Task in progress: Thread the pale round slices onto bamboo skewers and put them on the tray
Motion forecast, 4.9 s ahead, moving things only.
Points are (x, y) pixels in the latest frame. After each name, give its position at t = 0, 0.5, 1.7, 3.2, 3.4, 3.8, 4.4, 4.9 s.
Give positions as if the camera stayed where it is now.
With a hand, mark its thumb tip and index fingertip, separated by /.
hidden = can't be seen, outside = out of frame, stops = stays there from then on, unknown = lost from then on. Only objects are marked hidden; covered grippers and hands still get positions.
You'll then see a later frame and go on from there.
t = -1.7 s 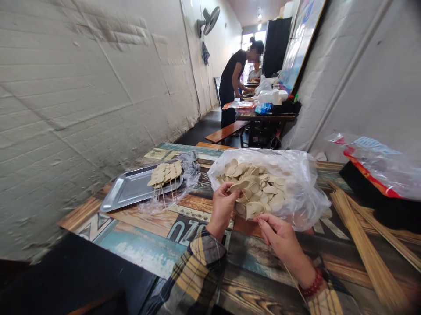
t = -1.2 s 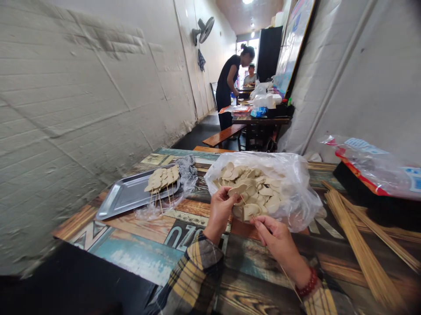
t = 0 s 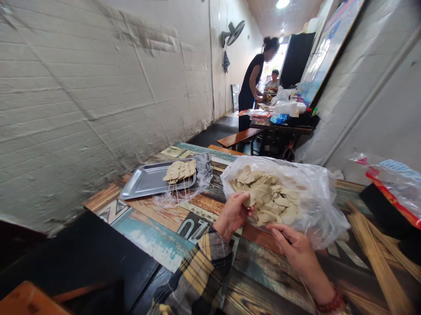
pale round slice: (256, 198) (257, 199) (259, 200) (257, 200) (259, 200) (263, 204) (265, 203) (262, 206)
left hand: (253, 196)/(250, 198) (255, 197)/(252, 201) (255, 199)/(254, 207) (257, 196)/(254, 204) (259, 197)/(256, 205) (263, 200)/(256, 210) (264, 201)/(258, 206) (262, 199)/(261, 200)

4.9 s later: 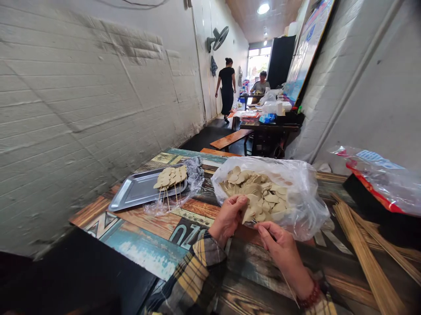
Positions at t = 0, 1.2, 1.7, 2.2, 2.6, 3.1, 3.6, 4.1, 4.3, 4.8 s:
bamboo skewer with pale slices: (253, 216) hidden (273, 208) (272, 207) (272, 206) (258, 220) stops
pale round slice: (249, 206) (254, 207) (269, 197) (269, 196) (269, 196) (250, 211) stops
pale round slice: hidden hidden hidden hidden (247, 199) (237, 192) stops
left hand: (248, 199)/(249, 200) (254, 203)/(253, 209) (241, 192)/(242, 191) (243, 202)/(244, 198) (245, 201)/(244, 201) (233, 191)/(232, 188) (231, 190)/(230, 188) (232, 191)/(231, 188) stops

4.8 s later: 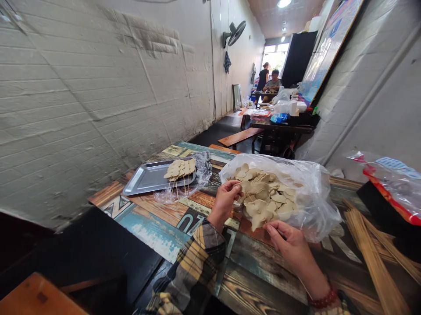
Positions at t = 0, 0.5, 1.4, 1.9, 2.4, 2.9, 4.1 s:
left hand: (243, 186)/(241, 185) (247, 190)/(244, 183) (248, 191)/(244, 184) (244, 188)/(243, 191) (245, 191)/(242, 194) (246, 190)/(246, 194) (246, 192)/(249, 195)

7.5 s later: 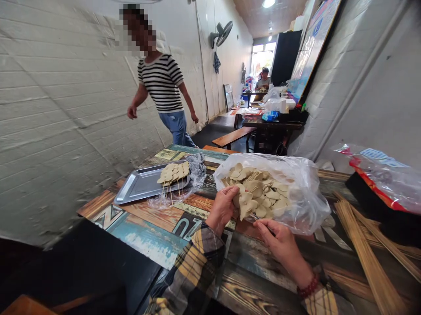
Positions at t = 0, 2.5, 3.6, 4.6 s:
bamboo skewer with pale slices: (249, 211) (250, 214) (257, 209) (282, 197)
pale round slice: (246, 201) (247, 205) (255, 201) (281, 189)
pale round slice: (241, 192) (241, 192) (251, 191) (278, 181)
left hand: (241, 188)/(242, 189) (240, 187)/(240, 188) (249, 193)/(245, 197) (253, 193)/(254, 191)
right hand: (258, 224)/(253, 228) (258, 224)/(253, 229) (261, 219)/(258, 226) (287, 207)/(280, 211)

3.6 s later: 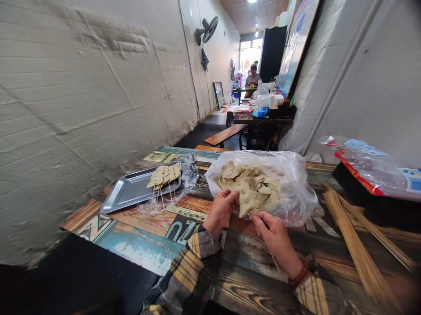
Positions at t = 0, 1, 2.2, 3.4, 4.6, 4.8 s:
bamboo skewer with pale slices: (249, 207) (273, 193) (274, 192) (257, 215) stops
pale round slice: (247, 199) (271, 185) (272, 186) (250, 207) stops
pale round slice: (242, 189) (268, 178) (269, 177) (243, 198) stops
left hand: (240, 192)/(238, 195) (245, 191)/(247, 189) (246, 190)/(249, 190) (232, 186)/(230, 182) (234, 187)/(232, 184) (236, 187)/(234, 185)
right hand: (254, 216)/(251, 223) (278, 203)/(272, 207) (278, 202)/(271, 206) (264, 223)/(261, 231) stops

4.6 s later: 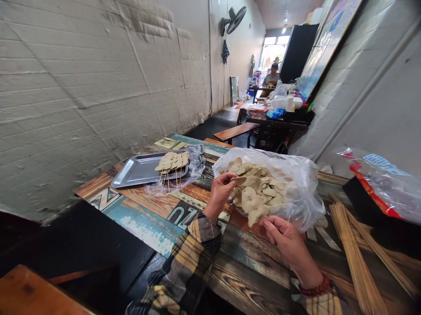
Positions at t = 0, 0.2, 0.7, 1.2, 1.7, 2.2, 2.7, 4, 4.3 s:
pale round slice: (240, 179) (241, 180) (242, 181) (241, 181) (241, 183) (242, 184) (243, 183) (246, 188) (245, 189)

